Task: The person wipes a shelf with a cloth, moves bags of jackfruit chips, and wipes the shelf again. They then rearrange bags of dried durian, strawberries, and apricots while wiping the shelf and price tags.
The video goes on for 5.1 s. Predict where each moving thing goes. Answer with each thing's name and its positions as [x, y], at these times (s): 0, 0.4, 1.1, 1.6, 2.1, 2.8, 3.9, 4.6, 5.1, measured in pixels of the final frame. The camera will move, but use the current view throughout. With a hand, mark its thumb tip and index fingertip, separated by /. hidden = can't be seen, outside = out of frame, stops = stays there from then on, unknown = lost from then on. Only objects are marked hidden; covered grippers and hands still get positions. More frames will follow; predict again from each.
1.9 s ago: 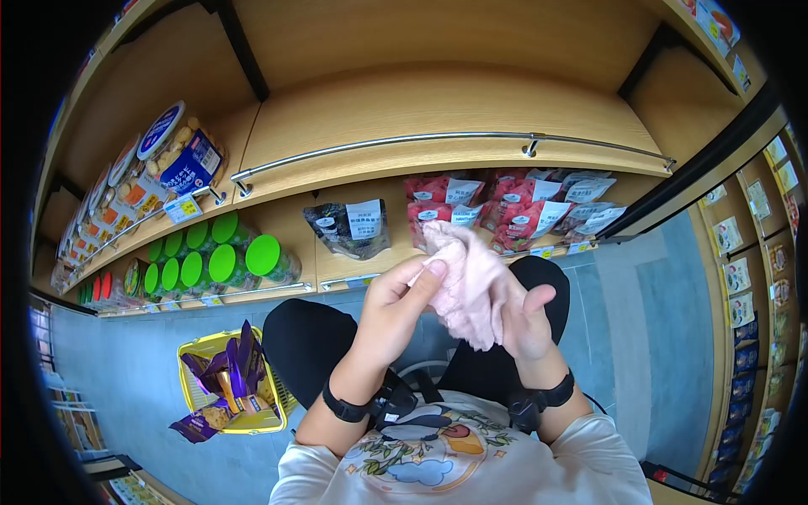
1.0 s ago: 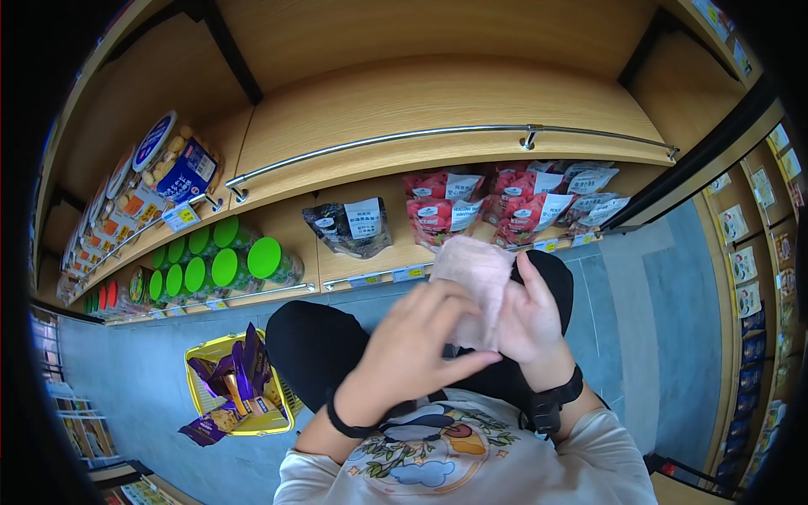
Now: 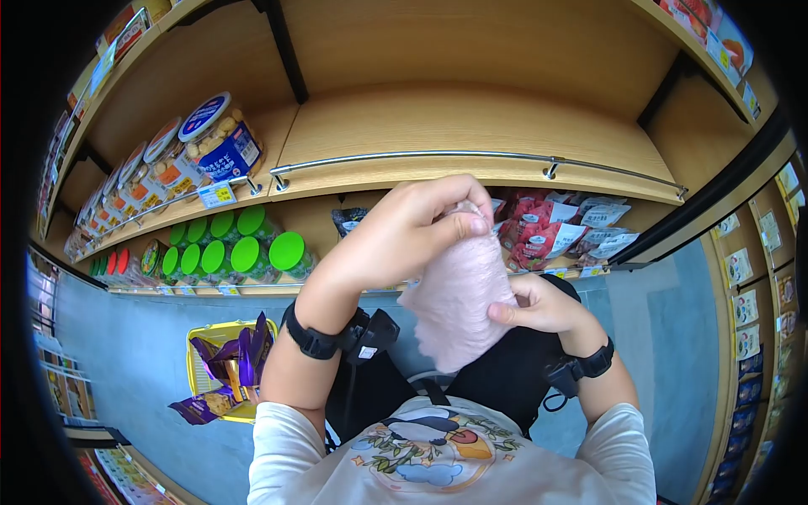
pink cloth: [457, 293] [485, 306] [492, 302] [426, 272] [451, 314] [445, 309] [424, 317] [410, 312] [405, 298]
left hand: [485, 225]/[481, 225] [471, 174]/[470, 166] [426, 265]/[433, 250] [442, 294]/[438, 261] [459, 317]/[448, 306] [452, 315]/[442, 300] [415, 301]/[415, 297] [393, 319]/[374, 293] [356, 285]/[332, 273]
right hand: [492, 318]/[474, 302] [514, 283]/[479, 281] [553, 287]/[509, 269] [507, 294]/[524, 267] [463, 320]/[461, 282] [461, 315]/[463, 300] [471, 317]/[466, 300] [448, 352]/[434, 327] [479, 322]/[489, 310]

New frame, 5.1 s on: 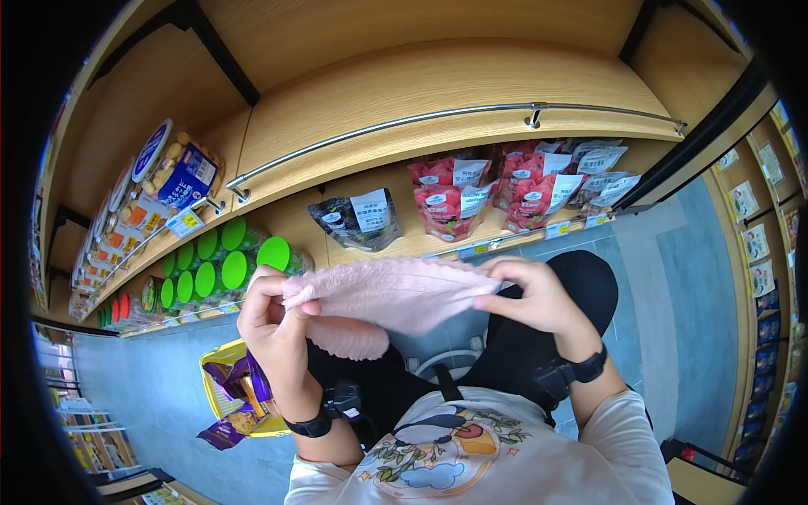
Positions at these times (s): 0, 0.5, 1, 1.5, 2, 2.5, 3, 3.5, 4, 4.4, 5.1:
pink cloth: [385, 297] [422, 277] [434, 280] [431, 281] [434, 286] [486, 276] [489, 320] [495, 306] [443, 289] [448, 285] [443, 275]
left hand: [321, 297]/[296, 288] [336, 288]/[319, 276] [342, 281]/[332, 273] [341, 289]/[330, 283] [324, 284]/[312, 283] [282, 230]/[276, 239] [375, 231]/[427, 249] [411, 295]/[422, 278] [381, 294]/[385, 272] [384, 288]/[381, 278] [381, 275]/[371, 255]
right hand: [478, 306]/[488, 290] [534, 261]/[540, 244] [550, 262]/[570, 231] [555, 263]/[573, 231] [553, 269]/[574, 233] [642, 226]/[624, 176] [530, 306]/[492, 295] [519, 254]/[474, 258] [523, 270]/[496, 269] [527, 272]/[520, 255] [512, 276]/[513, 251]

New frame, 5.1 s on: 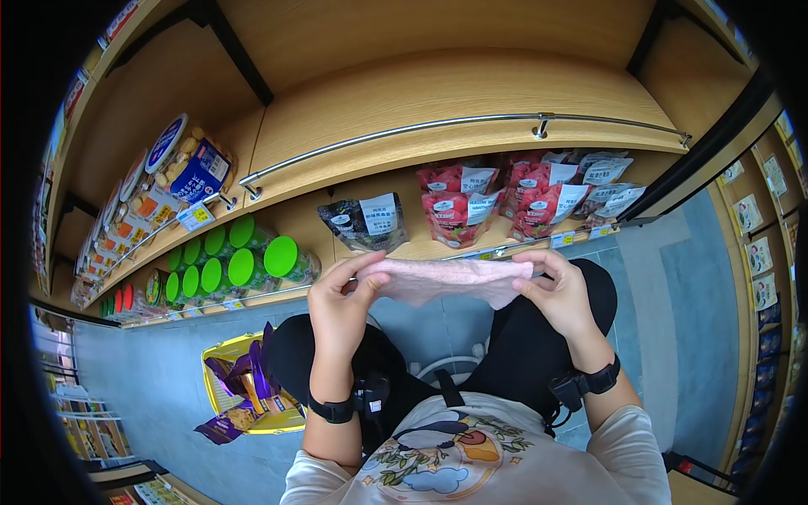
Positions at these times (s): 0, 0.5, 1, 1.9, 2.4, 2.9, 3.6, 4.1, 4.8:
pink cloth: [448, 278] [452, 275] [473, 305] [508, 336] [529, 320] [555, 302] [554, 297] [540, 300] [558, 290]
left hand: [388, 275]/[379, 256] [375, 271]/[372, 264] [394, 252]/[388, 246] [462, 306]/[464, 286] [432, 318]/[430, 311] [470, 324]/[481, 316] [446, 342]/[457, 342] [504, 340]/[505, 323] [445, 334]/[440, 328]
right hand: [515, 281]/[517, 257] [532, 267]/[537, 255] [591, 239]/[520, 238] [569, 291]/[518, 278] [596, 280]/[550, 261] [616, 273]/[564, 245] [615, 270]/[563, 242] [603, 268]/[541, 241] [609, 267]/[569, 241]

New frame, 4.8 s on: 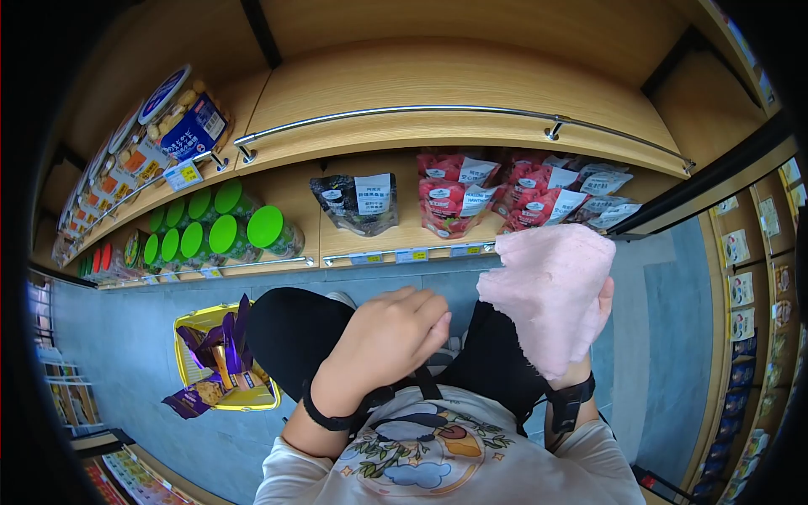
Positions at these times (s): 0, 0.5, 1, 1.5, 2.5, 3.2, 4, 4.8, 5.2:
pink cloth: [553, 293] [540, 300] [494, 307] [467, 290] [444, 273] [455, 299] [485, 271] [552, 142] [469, 112]
left hand: [437, 325]/[432, 319] [445, 304]/[447, 311] [385, 236]/[455, 243] [402, 253]/[399, 249] [483, 304]/[482, 268] [441, 256]/[432, 249] [501, 300]/[508, 239] [276, 127]/[277, 111] [276, 123]/[278, 113]
right hand: [606, 277]/[569, 245] [609, 276]/[565, 244] [587, 270]/[539, 256] [533, 287]/[507, 273] [517, 274]/[462, 264] [493, 276]/[451, 265] [511, 258]/[472, 241] [539, 150]/[551, 128] [474, 146]/[463, 99]

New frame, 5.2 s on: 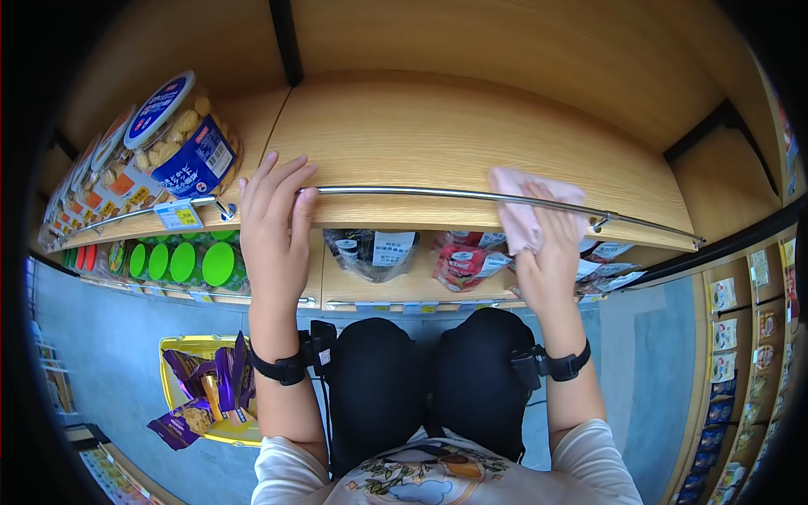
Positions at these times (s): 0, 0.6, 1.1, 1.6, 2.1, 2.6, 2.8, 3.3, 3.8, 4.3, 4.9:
pink cloth: [533, 205] [473, 329] [505, 380] [506, 388] [497, 372] [501, 360] [512, 357] [523, 347] [619, 347] [678, 269] [664, 264]
purple jackfruit chips bag: [240, 366] [240, 366] [240, 366] [240, 366] [240, 366] [242, 368] [243, 365] [179, 386] [579, 69] [727, 198] [708, 142]
left hand: [309, 188]/[310, 170] [309, 192]/[307, 169] [509, 343]/[492, 335] [502, 372]/[483, 350] [243, 365]/[240, 353] [254, 399]/[231, 389] [253, 398]/[237, 391] [192, 432]/[167, 412] [600, 302]/[634, 194] [729, 203]/[734, 185] [713, 146]/[705, 130]
right hand: [530, 243]/[530, 189] [511, 310]/[475, 292] [533, 367]/[502, 339] [521, 376]/[497, 345] [519, 367]/[505, 336] [512, 349]/[494, 335] [524, 345]/[507, 334] [533, 337]/[520, 327] [623, 346]/[622, 315] [678, 264]/[685, 254] [659, 258]/[668, 246]

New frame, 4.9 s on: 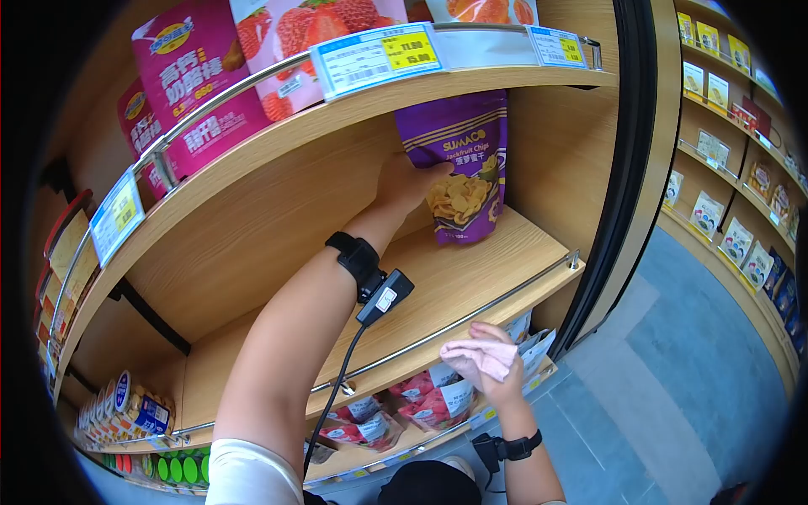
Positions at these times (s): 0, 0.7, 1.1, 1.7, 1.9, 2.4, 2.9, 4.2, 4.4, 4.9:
pink cloth: [480, 359] [480, 359] [477, 359] [479, 359] [465, 394] [565, 459] [631, 347] [678, 299] [680, 299] [662, 337]
left hand: [450, 166]/[438, 159] [455, 167]/[443, 161] [433, 213]/[420, 202] [175, 503]/[173, 499] outside outside outside outside outside outside
right hand: [469, 357]/[471, 337] [471, 358]/[480, 328] [472, 357]/[473, 333] [477, 346]/[472, 334] [461, 380]/[455, 356] [574, 455]/[589, 412] [637, 332]/[625, 309] [682, 285]/[663, 269] [683, 283]/[665, 269] [666, 318]/[646, 306]

